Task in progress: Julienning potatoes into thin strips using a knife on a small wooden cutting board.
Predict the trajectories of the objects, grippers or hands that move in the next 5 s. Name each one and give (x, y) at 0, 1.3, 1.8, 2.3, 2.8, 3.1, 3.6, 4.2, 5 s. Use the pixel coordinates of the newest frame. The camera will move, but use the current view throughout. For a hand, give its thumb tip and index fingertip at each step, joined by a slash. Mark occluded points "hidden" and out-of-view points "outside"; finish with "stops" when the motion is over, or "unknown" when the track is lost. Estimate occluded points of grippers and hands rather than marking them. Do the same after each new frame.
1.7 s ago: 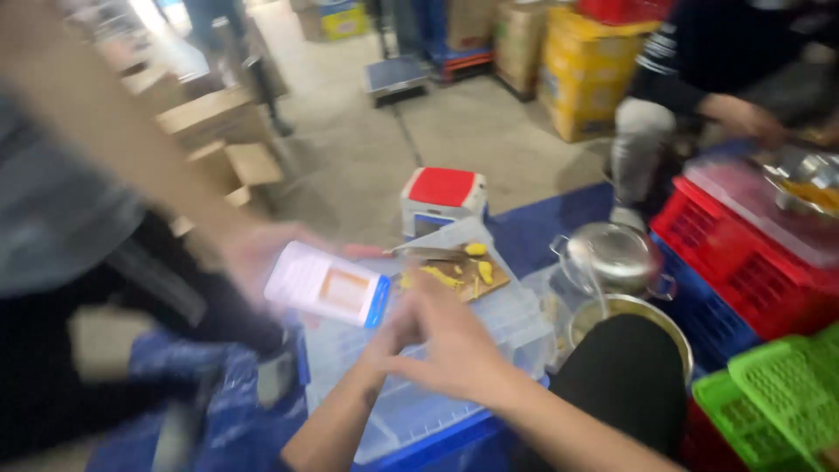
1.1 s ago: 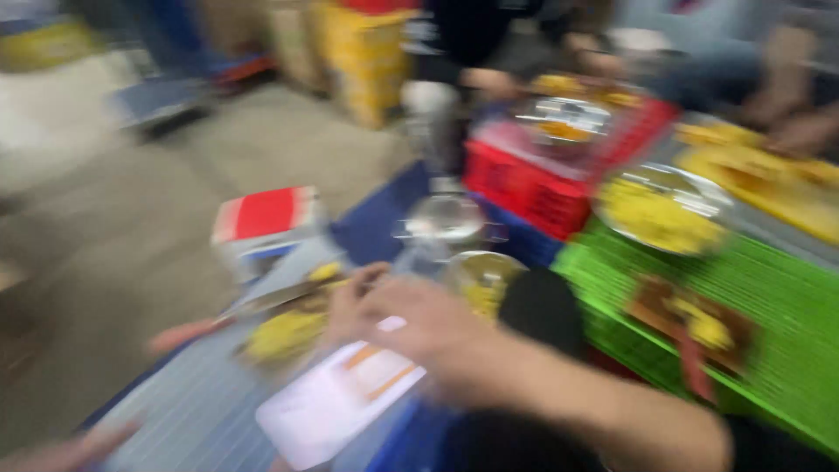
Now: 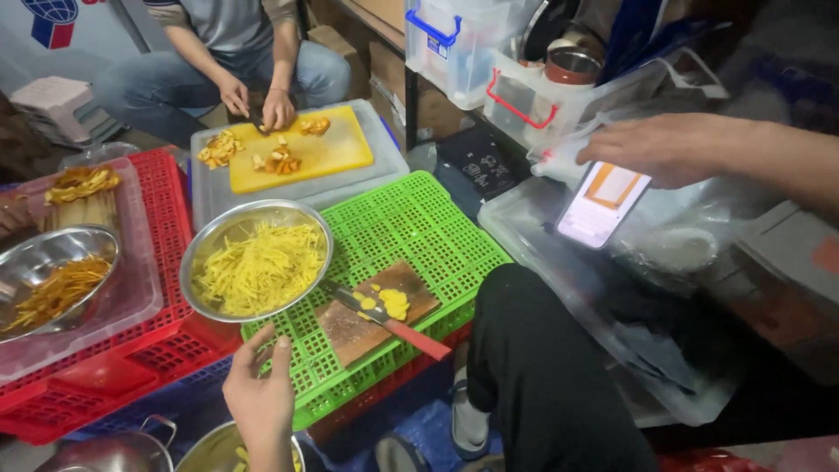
smartphone with lit screen: (604, 201) (592, 204) (585, 208) (583, 209) (581, 211) (578, 214) (580, 215) (562, 240) (551, 241)
right hand: (647, 160)/(585, 165) (637, 167)/(560, 163) (633, 170)/(551, 165) (630, 167)/(549, 168) (626, 168)/(546, 170) (624, 165)/(544, 173) (623, 172)/(547, 176) (597, 194)/(530, 207) (596, 204)/(535, 215)

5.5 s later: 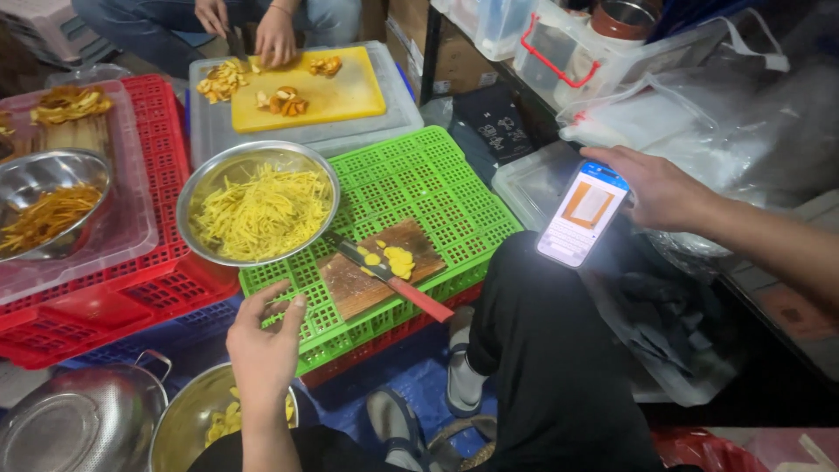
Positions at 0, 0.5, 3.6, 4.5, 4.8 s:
left hand: (299, 298)/(292, 286) (297, 298)/(289, 284) (369, 215)/(361, 206) (373, 277)/(361, 267) (375, 274)/(364, 273)
right hand: (617, 207)/(583, 152) (597, 234)/(585, 146) (592, 337)/(582, 303) (426, 312)/(416, 287) (427, 310)/(423, 295)

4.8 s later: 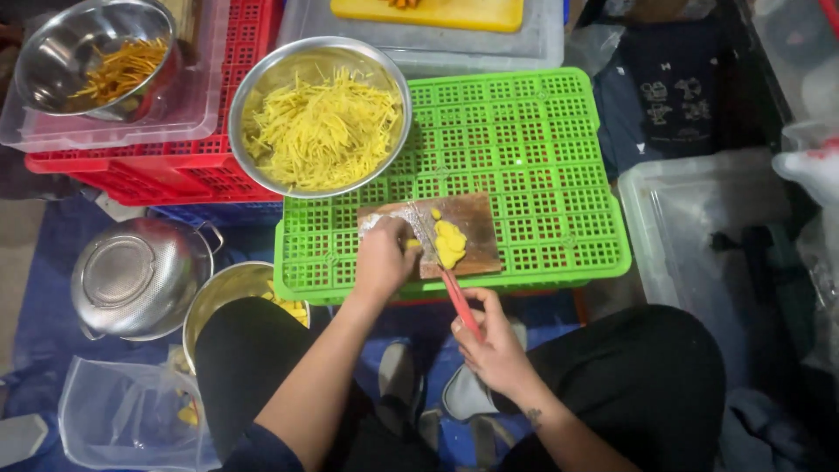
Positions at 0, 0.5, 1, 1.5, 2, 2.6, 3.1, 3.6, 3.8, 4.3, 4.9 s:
red-handled knife: (444, 271) (443, 269) (443, 280) (456, 283) (459, 292) (452, 284) (446, 287) (517, 255) (523, 250) (523, 226) (511, 243)
left hand: (418, 248)/(405, 243) (411, 243)/(426, 227) (432, 271)/(436, 259) (421, 254)/(429, 249) (423, 241)/(424, 228) (424, 246)/(418, 245) (414, 233)/(412, 229) (394, 234)/(393, 232) (388, 232)/(392, 225) (446, 276)/(469, 243) (432, 239)/(438, 212)
right hand: (454, 323)/(459, 301) (461, 334)/(469, 299) (471, 334)/(469, 301) (484, 327)/(477, 298) (498, 337)/(478, 299) (486, 310)/(474, 285) (492, 320)/(474, 290) (561, 317)/(557, 274) (556, 308)/(558, 265) (545, 283)/(545, 255) (533, 292)/(531, 263)

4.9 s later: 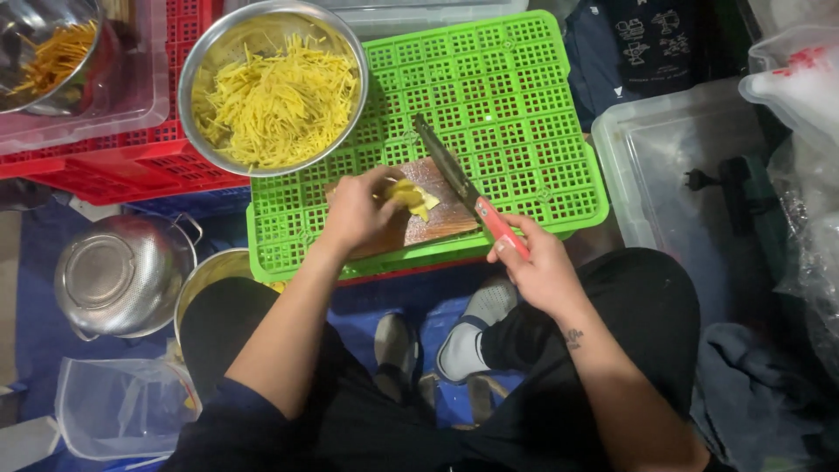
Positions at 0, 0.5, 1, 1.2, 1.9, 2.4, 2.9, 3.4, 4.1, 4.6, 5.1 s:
red-handled knife: (475, 199) (460, 208) (440, 246) (446, 244) (439, 257) (446, 258) (457, 256) (458, 261) (447, 266) (449, 270) (441, 269)
stack of yellow potato slices: (409, 197) (396, 204) (395, 209) (399, 215) (396, 215) (398, 215) (410, 215) (413, 207) (409, 206) stops
left hand: (399, 204)/(402, 177) (386, 212)/(386, 185) (388, 225)/(386, 213) (388, 229)/(384, 218) (388, 224)/(382, 218) (388, 226)/(385, 218) (397, 219)/(401, 210) (412, 230)/(398, 203) (413, 223)/(400, 210) (412, 224)/(397, 197) (410, 221)/(397, 201)
right hand: (501, 246)/(498, 218) (489, 255)/(486, 224) (474, 302)/(467, 261) (481, 295)/(470, 254) (471, 310)/(463, 268) (483, 315)/(475, 273) (489, 310)/(483, 267) (483, 319)/(481, 273) (467, 330)/(470, 282) (470, 333)/(470, 284) (458, 335)/(462, 288)

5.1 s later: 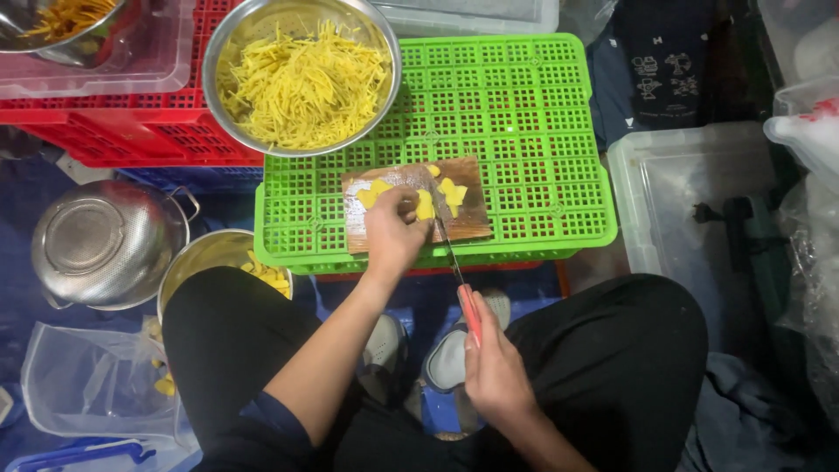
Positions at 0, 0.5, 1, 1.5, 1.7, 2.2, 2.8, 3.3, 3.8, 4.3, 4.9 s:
red-handled knife: (458, 271) (457, 264) (476, 257) (462, 259) (462, 258) (513, 245) (510, 252) (499, 264) (474, 278) (429, 264) (471, 253)
stack of yellow potato slices: (425, 205) (426, 208) (426, 208) (422, 208) (422, 208) (457, 200) (456, 200) (450, 202) (456, 197) (424, 209) (424, 209)
left hand: (430, 220)/(419, 199) (422, 209)/(422, 205) (405, 204)/(408, 195) (378, 191)/(382, 193) (366, 190)/(371, 186) (451, 209)/(469, 188) (446, 209)/(469, 185) (443, 210)/(449, 185) (448, 207)/(479, 185) (386, 187)/(379, 168) (402, 203)/(403, 179)
right hand: (470, 339)/(476, 293) (462, 319)/(468, 269) (489, 307)/(494, 257) (478, 314)/(480, 263) (478, 314)/(480, 263) (513, 296)/(527, 249) (511, 300)/(522, 257) (506, 314)/(510, 275) (485, 318)/(490, 284) (452, 311)/(448, 267) (483, 305)/(489, 261)

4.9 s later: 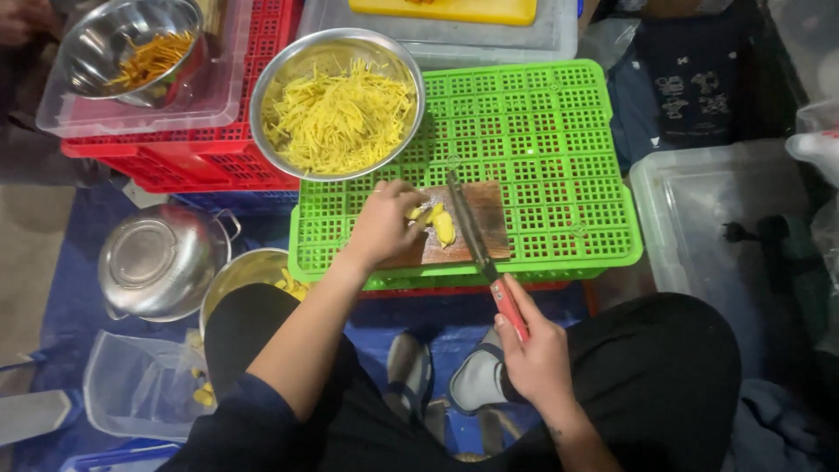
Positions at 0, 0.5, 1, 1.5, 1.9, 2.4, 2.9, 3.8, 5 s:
red-handled knife: (489, 269) (492, 270) (488, 280) (482, 282) (480, 282) (480, 284) (478, 285) (477, 282) (478, 277)
left hand: (423, 222)/(424, 199) (400, 197)/(400, 196) (443, 244)/(435, 207) (447, 243)/(443, 220) (452, 239)/(447, 220) (448, 230)/(449, 229) stops
right hand: (501, 319)/(506, 276) (503, 320)/(509, 279) (504, 331)/(507, 288) (495, 337)/(496, 291) (492, 338)/(496, 291) (487, 341)/(489, 290) (481, 345)/(486, 293) (483, 341)/(487, 290) (483, 333)/(484, 281)

